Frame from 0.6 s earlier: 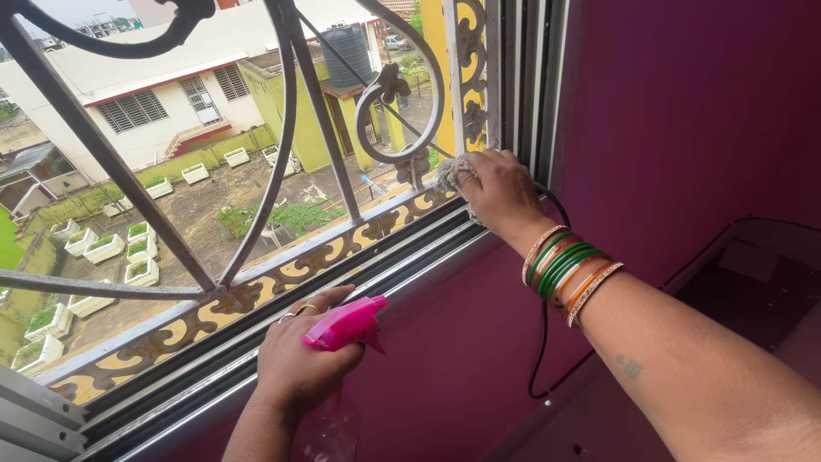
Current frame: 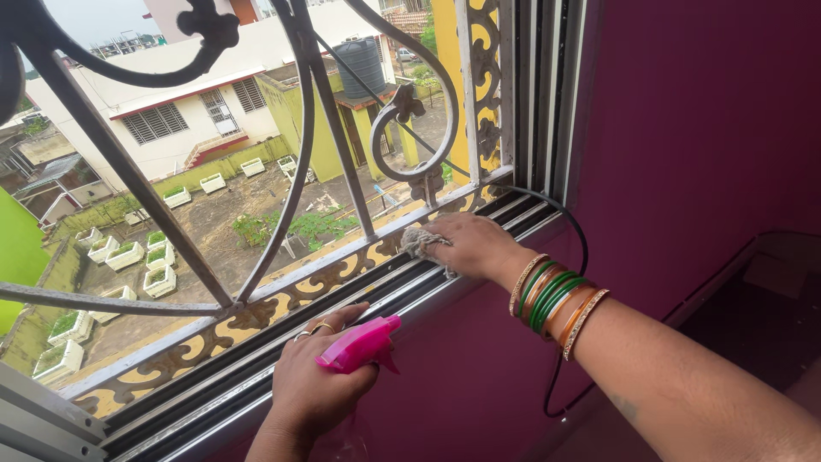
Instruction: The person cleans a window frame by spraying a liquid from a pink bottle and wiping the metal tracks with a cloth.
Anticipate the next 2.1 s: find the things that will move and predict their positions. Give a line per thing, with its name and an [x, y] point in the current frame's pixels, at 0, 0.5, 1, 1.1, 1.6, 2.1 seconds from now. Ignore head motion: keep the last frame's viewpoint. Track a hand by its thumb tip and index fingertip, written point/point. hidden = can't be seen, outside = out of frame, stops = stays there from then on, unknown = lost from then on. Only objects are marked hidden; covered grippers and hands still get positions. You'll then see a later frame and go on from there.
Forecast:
grey cleaning cloth: [425, 244] [376, 268] [409, 248] [392, 260] stops
right hand: [428, 245]/[430, 224] [379, 276]/[380, 251] [409, 258]/[414, 236] [395, 268]/[398, 245] stops

